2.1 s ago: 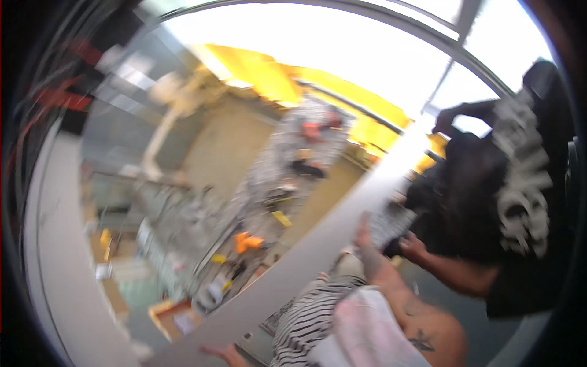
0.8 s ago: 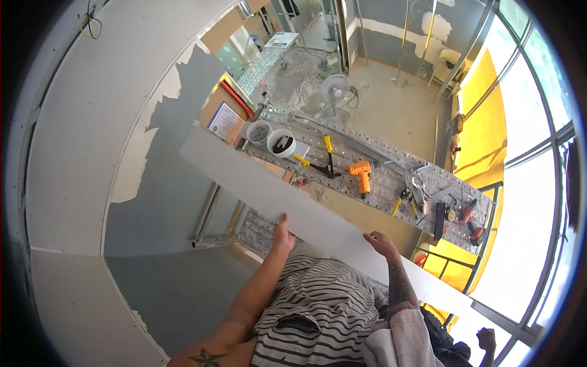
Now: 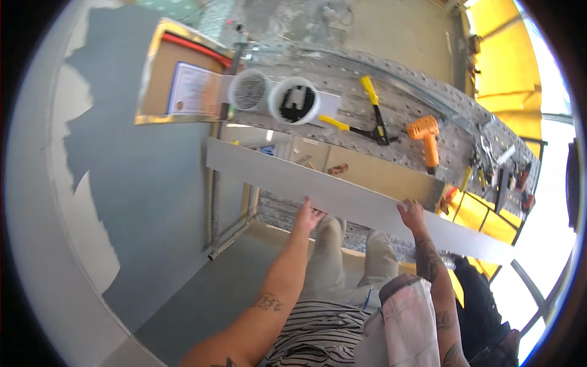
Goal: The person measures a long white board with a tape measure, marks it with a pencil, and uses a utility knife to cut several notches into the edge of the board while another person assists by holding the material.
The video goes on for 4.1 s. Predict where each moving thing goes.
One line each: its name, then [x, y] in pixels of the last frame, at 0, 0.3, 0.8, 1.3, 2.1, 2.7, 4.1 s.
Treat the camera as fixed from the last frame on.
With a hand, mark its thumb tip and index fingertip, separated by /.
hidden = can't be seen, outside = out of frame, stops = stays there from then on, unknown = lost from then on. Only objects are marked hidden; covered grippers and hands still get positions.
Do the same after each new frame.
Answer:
long white board: [347, 200] [363, 201] [397, 208] [426, 219] [394, 202] stops
orange hacksaw blade: hidden hidden hidden [520, 165] [520, 165] [521, 172] [219, 208]
left hand: [306, 192]/[315, 194] [298, 184]/[308, 189] [308, 204]/[306, 206] [439, 180]/[437, 181] [512, 195]/[514, 195] [508, 189]/[509, 191] [228, 237]/[231, 230]
right hand: [398, 205]/[403, 199] [382, 194]/[392, 191] [380, 197]/[385, 188] [408, 207]/[411, 199] [388, 264]/[393, 260] [390, 262]/[393, 262] [263, 170]/[269, 154]

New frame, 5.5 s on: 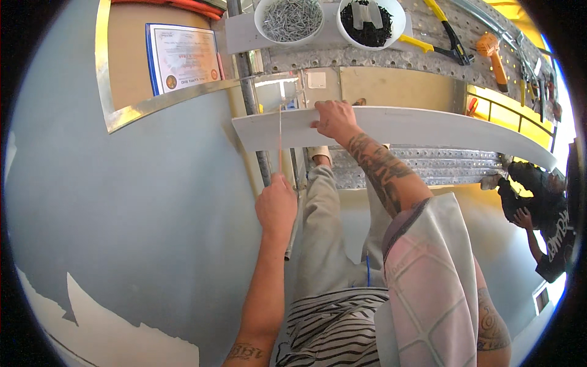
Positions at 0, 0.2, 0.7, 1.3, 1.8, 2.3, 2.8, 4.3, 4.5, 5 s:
long white board: [422, 128] [422, 128] [415, 130] [413, 127] [409, 128] [410, 129] [405, 127] [394, 134] stops
orange hacksaw blade: [281, 145] [280, 137] [280, 127] [278, 130] [279, 129] [274, 171] [246, 143] [244, 146] [246, 149] [247, 149]
left hand: [284, 177]/[280, 183] [285, 168]/[282, 175] [283, 157]/[279, 163] [283, 155]/[280, 160] [287, 159]/[284, 164] [277, 205]/[274, 207] [249, 175]/[246, 179] [255, 175]/[252, 176] [254, 178]/[253, 178] [256, 182]/[253, 185]

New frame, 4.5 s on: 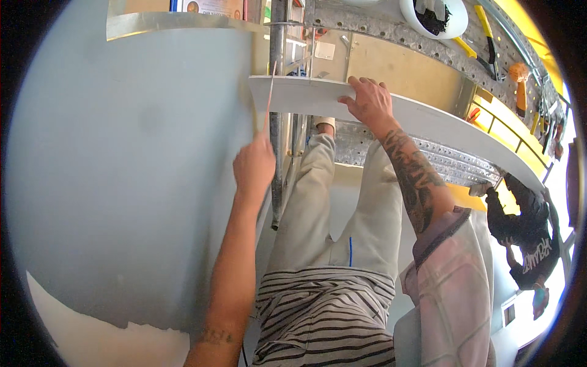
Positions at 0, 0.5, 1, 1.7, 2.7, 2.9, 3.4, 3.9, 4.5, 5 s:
long white board: [426, 125] [423, 123] [429, 121] [447, 128] [444, 127] [444, 128] [444, 127] [443, 127] [449, 129] [451, 131]
orange hacksaw blade: [270, 101] [267, 102] [291, 129] [402, 114] [407, 119] [406, 119] [406, 120] [407, 114] [399, 103] [400, 112]
left hand: [266, 136]/[263, 137] [265, 141]/[260, 145] [288, 176]/[288, 172] [400, 144]/[390, 147] [405, 151]/[395, 156] [405, 152]/[395, 156] [405, 150]/[395, 154] [406, 148]/[397, 151] [401, 136]/[391, 136] [398, 142]/[390, 142]
right hand: [340, 99]/[349, 85] [338, 99]/[347, 85] [375, 107]/[381, 89] [411, 109]/[419, 103] [421, 112]/[425, 103] [421, 113]/[425, 103] [421, 112]/[425, 103] [421, 111]/[425, 101] [417, 114]/[421, 102] [419, 114]/[421, 106]

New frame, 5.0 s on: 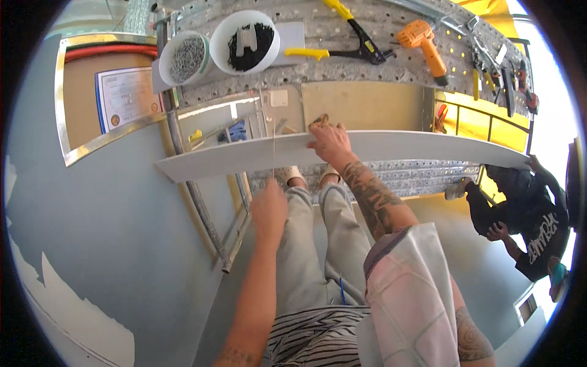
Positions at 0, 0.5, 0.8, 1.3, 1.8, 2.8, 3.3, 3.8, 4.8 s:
long white board: [356, 146] [355, 146] [359, 145] [360, 147] [349, 147] [342, 149] [371, 149] [400, 148] [402, 148]
orange hacksaw blade: [273, 152] [261, 200] [286, 153] [290, 156] [288, 143] [285, 148] [289, 199] [402, 153] [408, 156]
left hand: [276, 181]/[272, 183] [276, 236]/[272, 236] [289, 188]/[284, 190] [295, 188]/[288, 192] [293, 176]/[287, 179] [293, 180]/[287, 181] [292, 241]/[288, 241] [402, 187]/[396, 188] [412, 183]/[405, 189]
right hand: [308, 144]/[311, 134] [308, 145]/[314, 135] [307, 144]/[316, 137] [307, 145]/[316, 138] [305, 144]/[313, 137] [303, 144]/[310, 134] [340, 146]/[347, 136] [423, 144]/[425, 137] [422, 144]/[425, 137]

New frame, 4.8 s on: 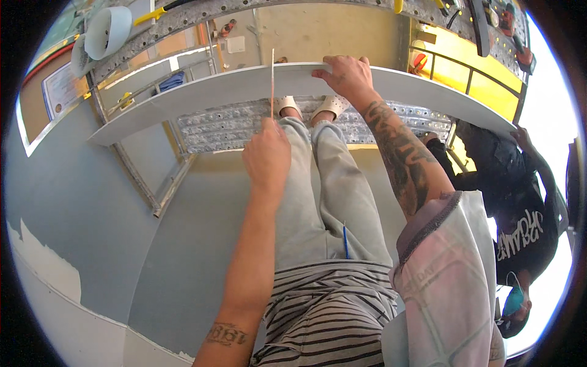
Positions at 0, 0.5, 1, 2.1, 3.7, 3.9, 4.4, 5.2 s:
long white board: [284, 80] [284, 80] [279, 83] [280, 85] [294, 83] [289, 84] [295, 84] [318, 78]
orange hacksaw blade: [272, 87] [276, 84] [275, 82] [275, 78] [300, 84] [294, 67] [300, 108] [388, 97]
left hand: [278, 122]/[272, 129] [278, 118]/[272, 123] [280, 117]/[275, 122] [276, 109]/[270, 113] [302, 117]/[296, 121] [299, 104]/[293, 107] [302, 137]/[296, 140] [382, 139]/[373, 144]
right hand: [314, 72]/[328, 65] [316, 73]/[328, 65] [317, 73]/[327, 68] [314, 77]/[325, 68] [318, 71]/[327, 71] [314, 73]/[323, 72] [319, 72]/[327, 71] [412, 88]/[418, 73]

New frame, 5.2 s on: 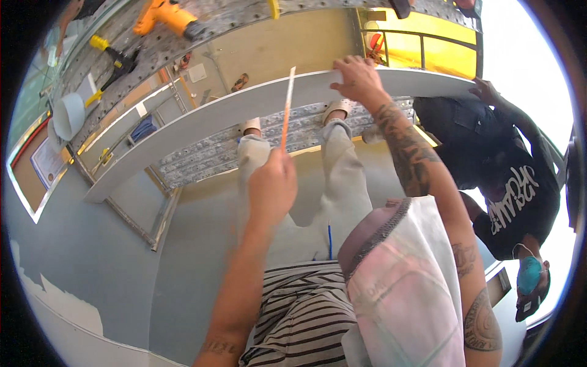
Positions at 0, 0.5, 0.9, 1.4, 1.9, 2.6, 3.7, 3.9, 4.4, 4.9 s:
long white board: [237, 107] [266, 99] [263, 100] [262, 101] [262, 102] [269, 99] [278, 90] [268, 101] [278, 99] [285, 96]
orange hacksaw blade: [287, 110] [343, 86] [348, 89] [348, 87] [346, 79] [342, 80] [354, 88] [355, 80] [360, 83] [365, 82]
left hand: [288, 153]/[284, 159] [350, 117]/[342, 123] [357, 121]/[349, 125] [358, 120]/[349, 122] [355, 113]/[348, 117] [350, 114]/[342, 116] [360, 123]/[352, 129] [355, 116]/[347, 121] [364, 117]/[353, 114] [370, 116]/[358, 110]
right hand: [333, 83]/[338, 65] [370, 75]/[376, 68] [371, 76]/[378, 70] [371, 75]/[377, 69] [371, 75]/[377, 69] [371, 77]/[377, 69] [399, 72]/[402, 37] [386, 73]/[382, 38] [373, 74]/[378, 66] [371, 75]/[378, 72]

